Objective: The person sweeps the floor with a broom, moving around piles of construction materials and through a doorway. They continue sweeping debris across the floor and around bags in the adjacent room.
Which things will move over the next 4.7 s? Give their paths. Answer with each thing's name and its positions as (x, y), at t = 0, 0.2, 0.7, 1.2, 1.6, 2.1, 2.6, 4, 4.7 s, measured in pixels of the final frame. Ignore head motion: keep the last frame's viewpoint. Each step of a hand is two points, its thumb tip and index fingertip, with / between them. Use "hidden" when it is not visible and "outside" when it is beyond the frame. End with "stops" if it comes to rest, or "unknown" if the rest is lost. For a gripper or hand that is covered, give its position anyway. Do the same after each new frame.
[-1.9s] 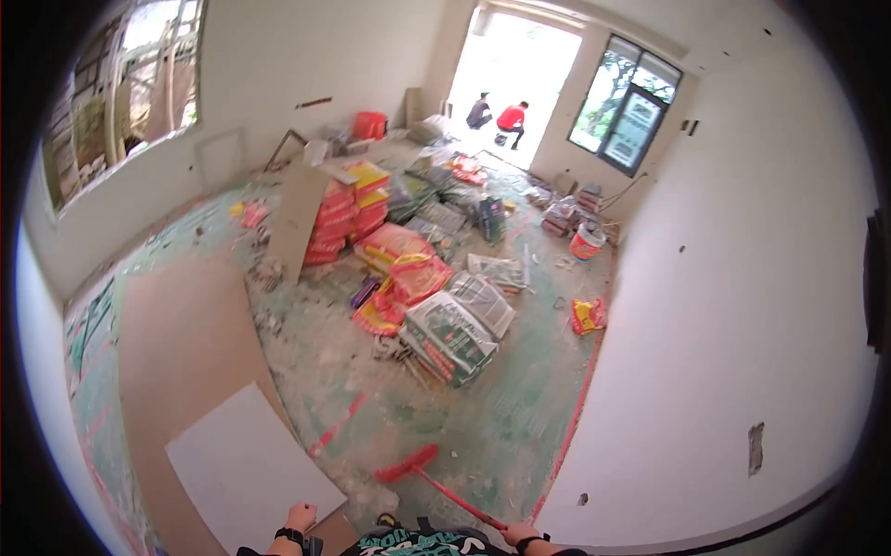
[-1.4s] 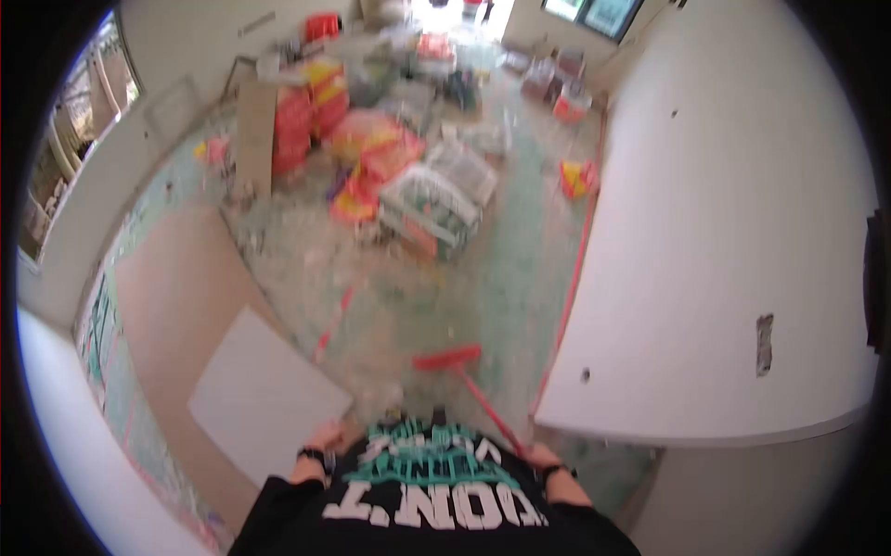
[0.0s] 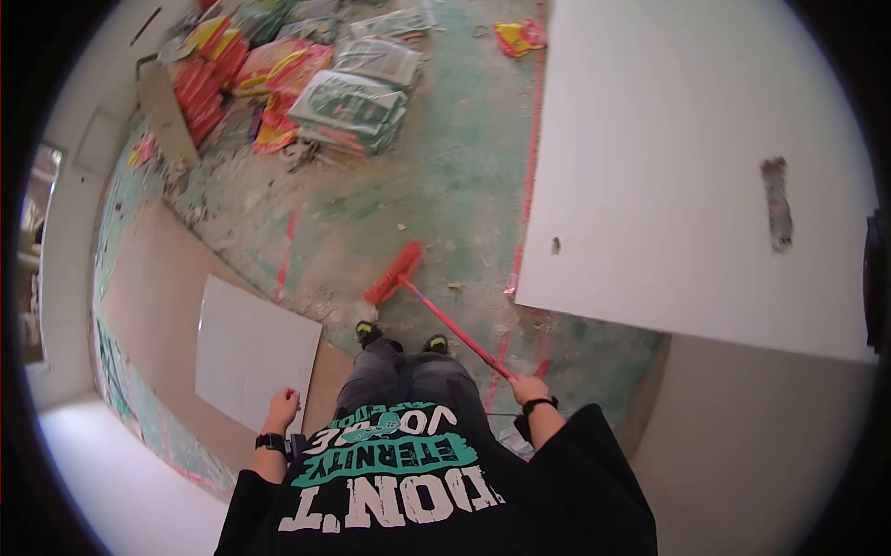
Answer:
red broom: (437, 311) (497, 350) (513, 375) (494, 344) (518, 352) (435, 185) (440, 192) (470, 103) (497, 49)
left hand: (297, 393)/(297, 396) (327, 366)/(324, 368) (352, 358)/(348, 359) (321, 379)/(320, 383) (327, 327)/(323, 331) (296, 229)/(295, 236) (259, 258)/(258, 265) (328, 201)/(331, 208) (351, 137)/(351, 145)
right hand: (510, 379)/(520, 382) (546, 434)/(551, 439) (537, 461)/(541, 465) (506, 462)/(508, 462) (550, 439)/(554, 439) (483, 261)/(490, 273) (493, 248)/(507, 262) (542, 114)/(555, 118) (557, 59)/(571, 69)

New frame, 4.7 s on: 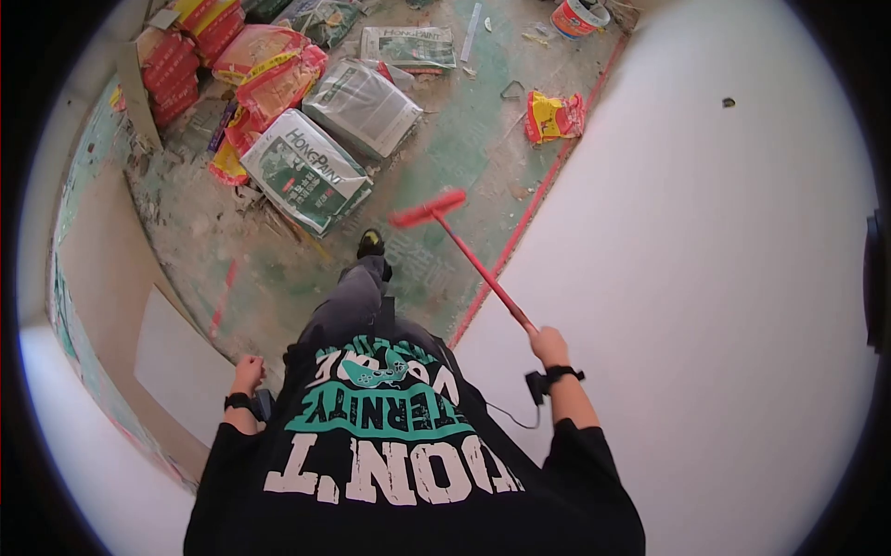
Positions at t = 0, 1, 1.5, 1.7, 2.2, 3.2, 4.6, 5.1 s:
red broom: (471, 256) (537, 181) (524, 111) (532, 123) (563, 149) (567, 21) (625, 1) outside
left hand: (260, 357)/(261, 362) (288, 268)/(288, 277) (413, 96)/(403, 101) (362, 152)/(352, 161) (328, 157)/(325, 167) (415, 60)/(408, 66) outside outside
right hand: (529, 325)/(540, 338) (604, 233)/(617, 245) (558, 160)/(556, 169) (573, 176)/(574, 187) (622, 196)/(627, 204) (612, 52)/(612, 58) (654, 12)/(653, 17) outside

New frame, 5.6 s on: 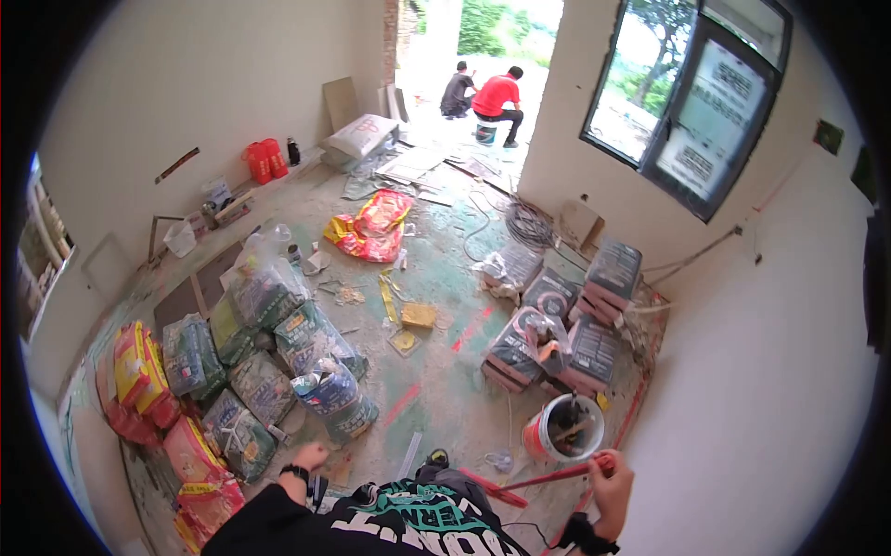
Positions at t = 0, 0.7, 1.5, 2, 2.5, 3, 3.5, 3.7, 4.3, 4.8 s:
red broom: (540, 480) (485, 331) (418, 192) (395, 149) (353, 102) (326, 147) (329, 166) (331, 172) (323, 178) (323, 177)
left hand: (326, 453)/(323, 453) (299, 463)/(297, 464) (311, 335)/(311, 342) (304, 250)/(304, 257) (324, 174)/(322, 179) (314, 181)/(312, 185) unknown
right hand: (591, 463)/(598, 458) (518, 329)/(524, 330) (442, 159)/(442, 165) (406, 135)/(407, 136) (363, 96)/(364, 94) (342, 153)/(340, 151) unknown

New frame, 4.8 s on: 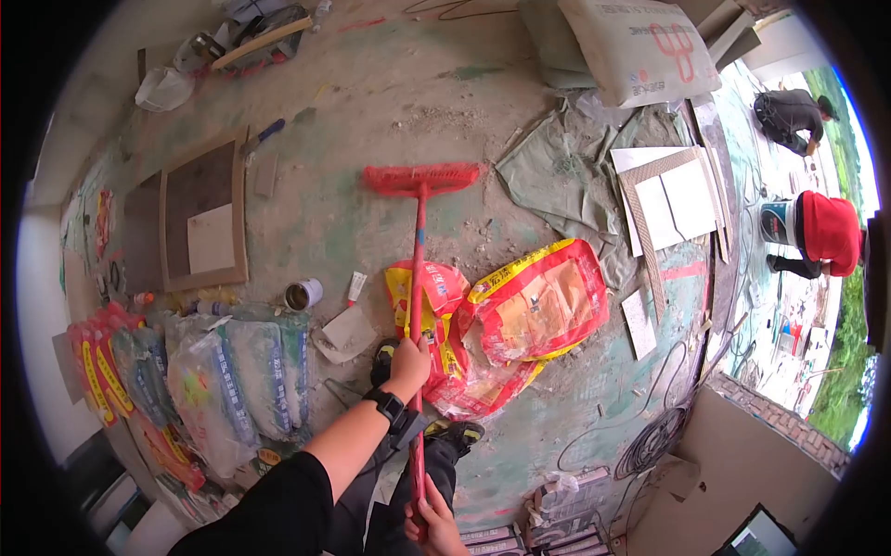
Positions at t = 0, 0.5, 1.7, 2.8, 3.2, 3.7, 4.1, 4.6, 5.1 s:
red broom: (419, 257) (412, 215) (458, 326) (437, 171) (420, 244) (424, 248) (425, 171) (420, 237) (425, 234)
left hand: (426, 337)/(416, 348) (423, 283)/(414, 296) (464, 381)/(453, 390) (448, 251)/(440, 268) (441, 321)/(438, 328) (433, 322)/(422, 324) (425, 214)/(411, 219) (435, 326)/(421, 325) (430, 285)/(416, 285)
right hand: (422, 501)/(424, 480) (411, 441)/(416, 423) (483, 529)/(484, 510) (398, 483)/(406, 444) (430, 478)/(416, 482) (417, 469)/(411, 484) (408, 358)/(398, 379) (432, 467)/(424, 480) (425, 438)/(418, 454)

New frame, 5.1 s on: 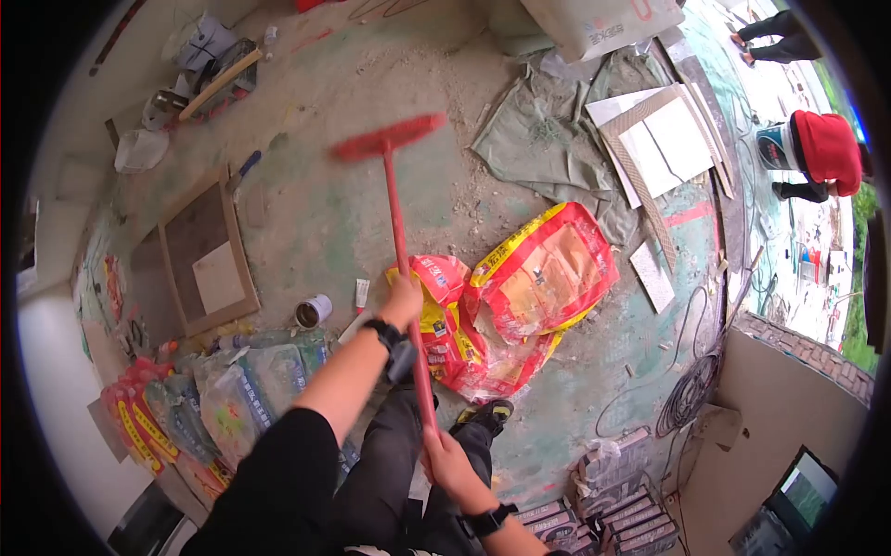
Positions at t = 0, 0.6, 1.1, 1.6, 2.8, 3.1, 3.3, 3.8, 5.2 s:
red broom: (398, 234) (458, 366) (427, 297) (409, 239) (427, 313) (562, 456) outside outside outside
left hand: (418, 280)/(406, 282) (481, 428)/(466, 428) (418, 428)/(414, 425) (314, 417)/(310, 416) (351, 455)/(347, 447) (450, 458)/(443, 433) (411, 483)/(404, 460) (287, 488)/(281, 476) (765, 535)/(769, 524)
right hand: (429, 431)/(427, 448) (500, 551)/(492, 553) (468, 459)/(463, 478) (500, 436)/(500, 458) (556, 433)/(567, 426) (595, 506)/(598, 493) outside outside outside

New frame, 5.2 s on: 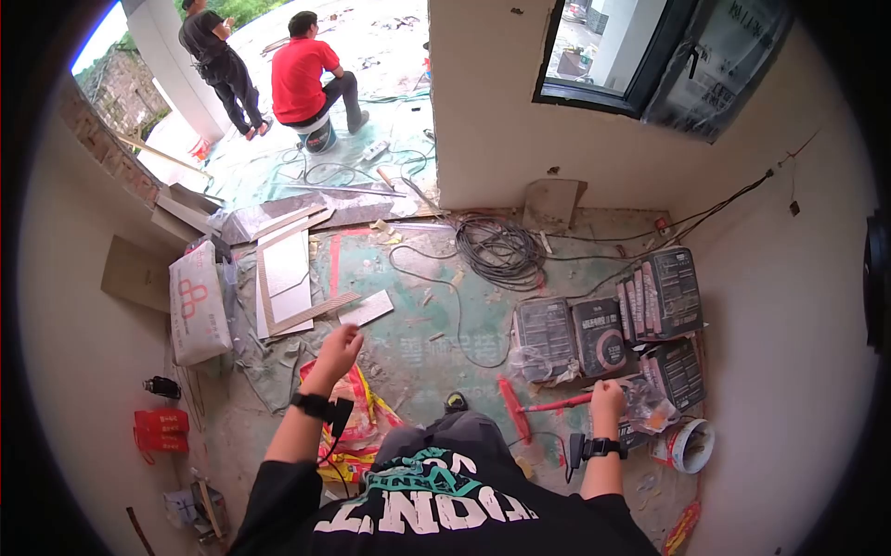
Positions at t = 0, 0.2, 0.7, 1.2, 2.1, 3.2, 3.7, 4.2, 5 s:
red broom: (550, 406) (560, 407) (513, 331) (437, 176) (388, 121) (390, 126) (394, 125) (377, 132) (381, 124)
left hand: (360, 339)/(356, 332) (379, 351)/(374, 344) (315, 413)/(317, 421) (298, 295)/(300, 300) (295, 259)/(295, 265) (307, 135)/(305, 140) (283, 157)/(281, 163) stops
right hand: (602, 381)/(602, 388) (617, 395)/(616, 408) (557, 285)/(559, 293) (477, 148)/(487, 148) (404, 111)/(406, 113) (422, 118)/(423, 122) (431, 110)/(432, 110) (423, 109)/(425, 115) (420, 100)/(430, 105)

